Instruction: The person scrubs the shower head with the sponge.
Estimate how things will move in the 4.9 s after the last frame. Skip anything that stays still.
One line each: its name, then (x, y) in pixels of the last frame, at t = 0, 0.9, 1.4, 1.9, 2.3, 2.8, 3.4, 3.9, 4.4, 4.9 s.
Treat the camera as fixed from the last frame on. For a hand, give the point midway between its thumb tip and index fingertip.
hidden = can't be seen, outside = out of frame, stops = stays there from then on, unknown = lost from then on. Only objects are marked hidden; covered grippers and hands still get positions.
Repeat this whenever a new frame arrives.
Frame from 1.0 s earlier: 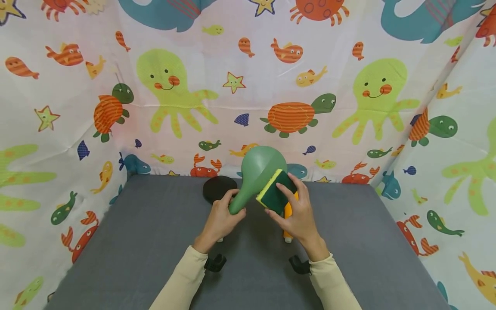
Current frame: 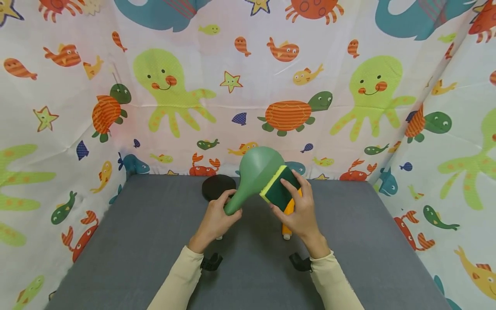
green shower head: (253, 177) (254, 181) (256, 182) (257, 183) (263, 189) (262, 191) (263, 196) (269, 202) (260, 210) (270, 200)
yellow and green sponge: (280, 189) (280, 190) (286, 188) (273, 194) (294, 186) (287, 187) (287, 188) (293, 187) (279, 193) (300, 184)
left hand: (242, 200) (241, 203) (243, 205) (244, 206) (247, 210) (248, 211) (250, 213) stops
right hand: (278, 192) (279, 194) (285, 192) (272, 199) (291, 188) (286, 191) (285, 190) (290, 188) (277, 195) (297, 185)

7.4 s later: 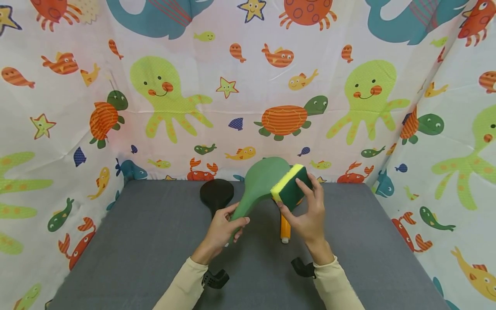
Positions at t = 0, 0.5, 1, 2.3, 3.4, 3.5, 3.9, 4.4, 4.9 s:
green shower head: (259, 184) (253, 182) (252, 184) stops
yellow and green sponge: (291, 187) (276, 194) (285, 190) (285, 192) (282, 193) (282, 193) (288, 190) (285, 191) (289, 191)
left hand: (251, 210) (247, 210) (242, 208) (239, 209) (237, 207) stops
right hand: (289, 192) (274, 199) (284, 195) (285, 197) (281, 198) (282, 197) (286, 193) stops

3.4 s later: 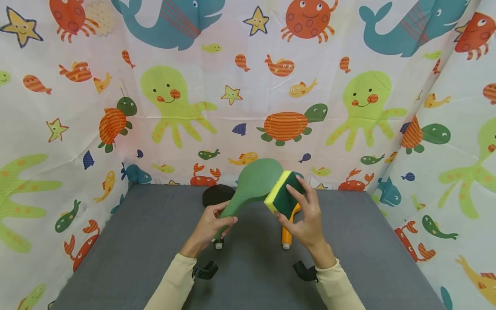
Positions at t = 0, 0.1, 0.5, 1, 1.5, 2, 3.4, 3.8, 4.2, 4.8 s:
green shower head: (251, 185) (251, 185) (251, 185) (251, 184) (252, 186) (250, 187) (261, 203) (262, 206) (260, 206) (258, 212)
left hand: (240, 209) (240, 208) (238, 207) (237, 207) (238, 209) (235, 210) (241, 220) stops

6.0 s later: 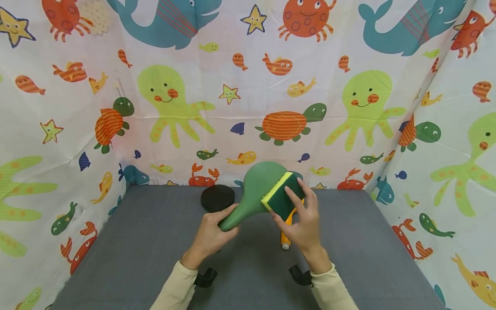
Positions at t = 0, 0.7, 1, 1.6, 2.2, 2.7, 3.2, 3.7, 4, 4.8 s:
green shower head: (256, 193) (255, 187) (254, 190) (251, 188) (254, 188) (253, 185) (252, 182) (252, 180) (250, 179) (255, 178)
yellow and green sponge: (282, 195) (282, 195) (278, 198) (268, 204) (273, 201) (264, 205) (264, 206) (259, 215) (255, 222) (260, 211)
left hand: (241, 214) (247, 215) (248, 213) (244, 208) (246, 210) (243, 207) (243, 202) (245, 197) (243, 197) (248, 201)
right hand: (281, 199) (281, 200) (277, 203) (267, 208) (272, 205) (263, 211) (262, 212) (259, 220) (254, 229) (259, 218)

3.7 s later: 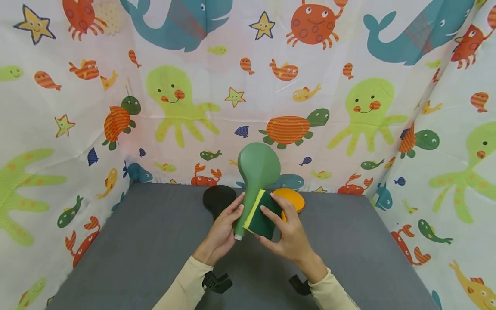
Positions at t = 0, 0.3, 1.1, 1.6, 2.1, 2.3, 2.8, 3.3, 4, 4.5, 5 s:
yellow and green sponge: (262, 214) (258, 221) (263, 210) (256, 222) (266, 203) (265, 204) (257, 222) (258, 221) (259, 222) (256, 228) (259, 218)
right hand: (262, 220) (257, 228) (262, 217) (254, 230) (264, 210) (263, 212) (257, 229) (259, 229) (259, 229) (254, 236) (258, 226)

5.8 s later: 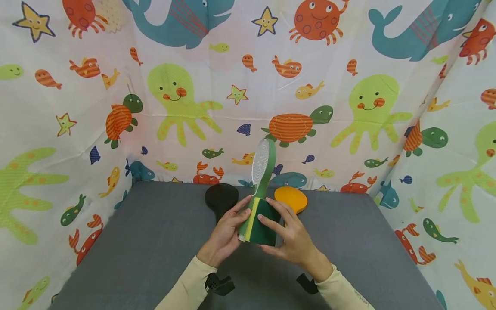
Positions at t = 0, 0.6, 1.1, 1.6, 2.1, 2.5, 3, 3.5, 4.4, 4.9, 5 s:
green shower head: (263, 179) (264, 179) (267, 186) (267, 183) (268, 187) (268, 190) (268, 190) (271, 198) (269, 198) (275, 205) (275, 205)
yellow and green sponge: (262, 221) (274, 203) (285, 189) (280, 197) (292, 191) (299, 190) (292, 204) (310, 194) (310, 198) (319, 193) (318, 193)
left hand: (253, 201) (257, 206) (260, 208) (260, 206) (257, 210) (253, 213) (251, 214) (250, 219) (248, 218) (250, 225) (250, 224)
right hand: (260, 229) (271, 211) (283, 196) (278, 205) (290, 199) (298, 198) (292, 212) (311, 199) (311, 200) (322, 192) (322, 192)

